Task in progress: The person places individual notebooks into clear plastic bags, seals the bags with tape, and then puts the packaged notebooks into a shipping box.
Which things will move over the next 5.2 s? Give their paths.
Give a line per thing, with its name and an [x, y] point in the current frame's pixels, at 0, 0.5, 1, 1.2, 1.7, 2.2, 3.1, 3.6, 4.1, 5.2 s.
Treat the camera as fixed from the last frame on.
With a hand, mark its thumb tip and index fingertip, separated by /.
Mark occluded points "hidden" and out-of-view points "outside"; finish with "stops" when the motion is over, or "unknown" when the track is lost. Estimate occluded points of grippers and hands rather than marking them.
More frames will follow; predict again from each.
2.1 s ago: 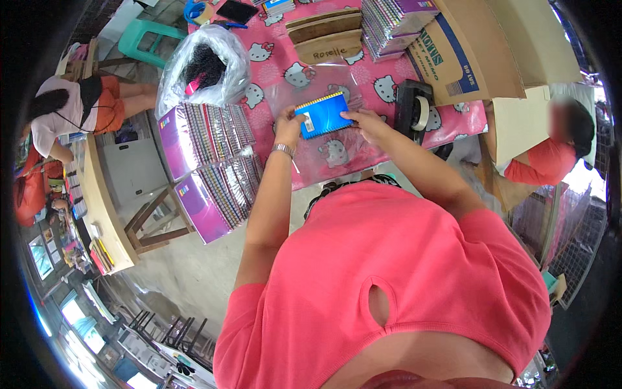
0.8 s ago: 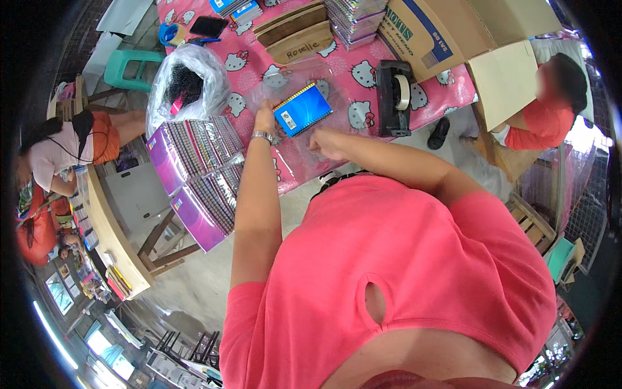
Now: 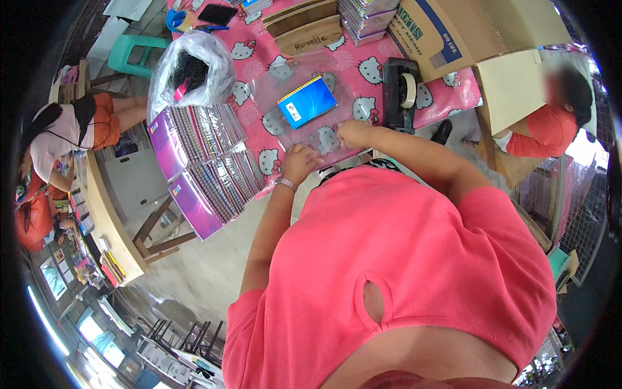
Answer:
left hand: [317, 161]/[312, 156] [309, 149]/[306, 146] [303, 129]/[292, 112] [327, 141]/[319, 113] [327, 140]/[315, 112] [330, 143]/[316, 112] [288, 107]/[281, 92] [304, 107]/[299, 92] [301, 103]/[299, 102] [322, 118]/[301, 96]
right hand: [344, 147]/[345, 144] [354, 139]/[350, 125] [344, 82]/[343, 77] [341, 80]/[340, 75] [301, 99]/[298, 92] [292, 68]/[291, 65] [315, 101]/[311, 97] [323, 92]/[321, 89] [308, 143]/[304, 114] [413, 122]/[410, 123]

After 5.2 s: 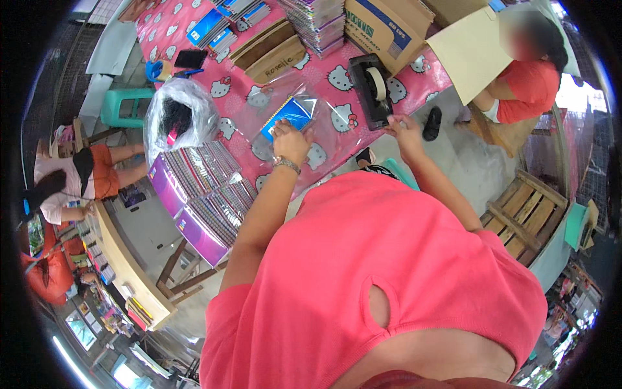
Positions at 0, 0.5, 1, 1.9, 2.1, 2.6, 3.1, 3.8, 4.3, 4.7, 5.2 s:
stack of small spiral notebooks with blue cover: [287, 120] [286, 122] [289, 124] [267, 135] [272, 138] [280, 140] [281, 140] [284, 137] [280, 141] [284, 140] [286, 148]
clear plastic wrapper: [289, 120] [285, 121] [288, 124] [263, 132] [271, 136] [279, 141] [282, 141] [283, 137] [278, 141] [282, 139] [285, 148]
left hand: [307, 135]/[282, 118] [294, 139]/[285, 123] [294, 139]/[286, 122] [286, 151]/[262, 149] [281, 150]/[256, 145] [288, 162]/[268, 145] [291, 164]/[278, 142] [302, 158]/[296, 135] [300, 157]/[294, 137] [288, 159]/[288, 145] [284, 158]/[273, 140]
right hand: [392, 117]/[390, 118] [310, 135]/[316, 138] [298, 122]/[296, 111] [281, 113]/[272, 116] [299, 143]/[290, 128] [307, 154]/[292, 146] [352, 115]/[351, 98] [377, 141]/[376, 142] [278, 141]/[285, 131] [292, 126]/[294, 109] [293, 159]/[275, 143]

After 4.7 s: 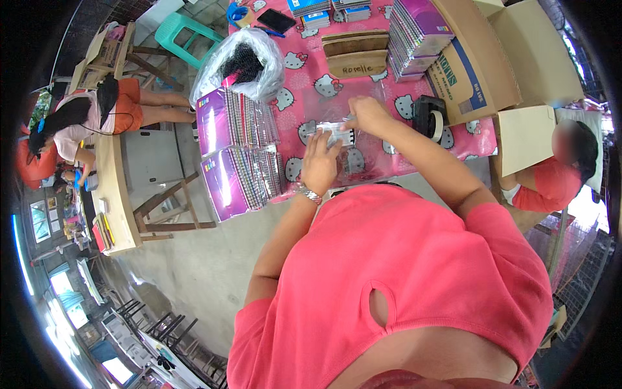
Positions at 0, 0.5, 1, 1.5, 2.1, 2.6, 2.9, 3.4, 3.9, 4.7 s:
stack of small spiral notebooks with blue cover: [335, 135] [336, 143] [328, 131] [337, 132] [334, 133] [333, 136] [335, 137] [331, 142] [339, 151] [340, 151]
clear plastic wrapper: [335, 133] [336, 143] [328, 131] [337, 132] [334, 133] [333, 136] [335, 137] [327, 141] [339, 146] [338, 148]
left hand: [334, 153]/[340, 141] [329, 151]/[328, 130] [331, 140]/[325, 136] [328, 135]/[325, 130] [331, 138]/[322, 119] [330, 142]/[322, 120] [320, 157]/[307, 149] [329, 164]/[326, 147] [327, 146]/[323, 133] [326, 168]/[326, 154]
right hand: [348, 127]/[357, 112] [341, 156]/[331, 134] [345, 135]/[342, 114] [434, 157]/[432, 159] [361, 139]/[364, 146] [332, 132]/[351, 118] [323, 134]/[326, 122] [355, 157]/[342, 116] [352, 144]/[355, 127] [370, 159]/[356, 148]

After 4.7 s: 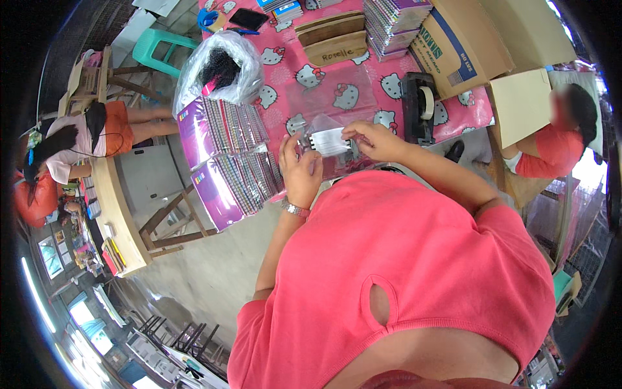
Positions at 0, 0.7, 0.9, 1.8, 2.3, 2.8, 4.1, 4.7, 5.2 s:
left hand: [318, 161]/[316, 146] [315, 162]/[324, 141] [321, 162]/[327, 142] [323, 163]/[329, 142] [324, 164]/[328, 144] [330, 160]/[329, 149] [325, 144]/[320, 143] [324, 146]/[318, 132] [323, 143]/[318, 132]
right hand: [362, 145]/[346, 136] [351, 163]/[331, 153] [395, 136]/[394, 115] [344, 137]/[349, 138] [352, 154]/[355, 141] [334, 120]/[327, 107] [431, 140]/[434, 135] [424, 160]/[425, 161] [318, 137]/[323, 123]

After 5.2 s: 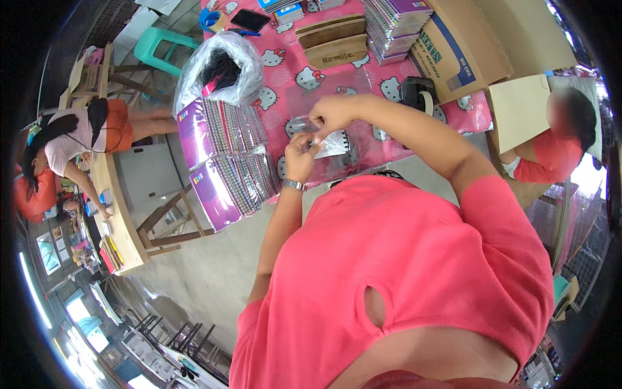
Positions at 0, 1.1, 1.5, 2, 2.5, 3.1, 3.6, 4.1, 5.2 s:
stack of small spiral notebooks with blue cover: [330, 144] [449, 97] [522, 26] [445, 51] hidden hidden hidden hidden hidden
clear plastic wrapper: [330, 144] [449, 97] [522, 26] [445, 51] hidden hidden hidden hidden hidden
stack of small spiral notebooks with blue cover: [274, 3] [274, 3] [274, 3] [274, 3] [274, 3] [274, 3] outside [267, 11] [332, 160]
left hand: [321, 146]/[317, 135] [332, 129]/[284, 98] [339, 146]/[339, 129] [332, 153]/[331, 139] [317, 168]/[314, 156] [319, 164]/[315, 154] [316, 161]/[315, 155] [308, 166]/[306, 160] [341, 173]/[318, 149]
right hand: [317, 140]/[322, 126] [460, 142]/[509, 70] [522, 22]/[544, 12] [448, 42]/[455, 44] outside outside outside/[308, 8] [265, 5]/[287, 3] [342, 169]/[337, 139]

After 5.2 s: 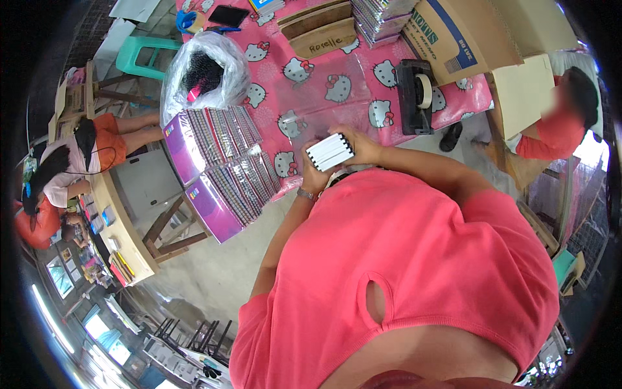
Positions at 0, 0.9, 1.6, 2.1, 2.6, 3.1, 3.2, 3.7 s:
stack of small spiral notebooks with blue cover: [329, 152] [335, 118] [328, 112] stops
left hand: [340, 164]/[314, 142] [331, 183]/[320, 160] [331, 170]/[330, 167] [336, 166]/[324, 165] [303, 143]/[300, 138] [343, 152]/[335, 128] [344, 152]/[336, 126] [346, 148]/[336, 125]
right hand: [340, 161]/[332, 131] [348, 114]/[350, 111] [340, 106]/[342, 109] [342, 117]/[357, 102] [359, 119]/[363, 115] [359, 101]/[355, 98] [351, 94]/[346, 88] [318, 74]/[317, 69]

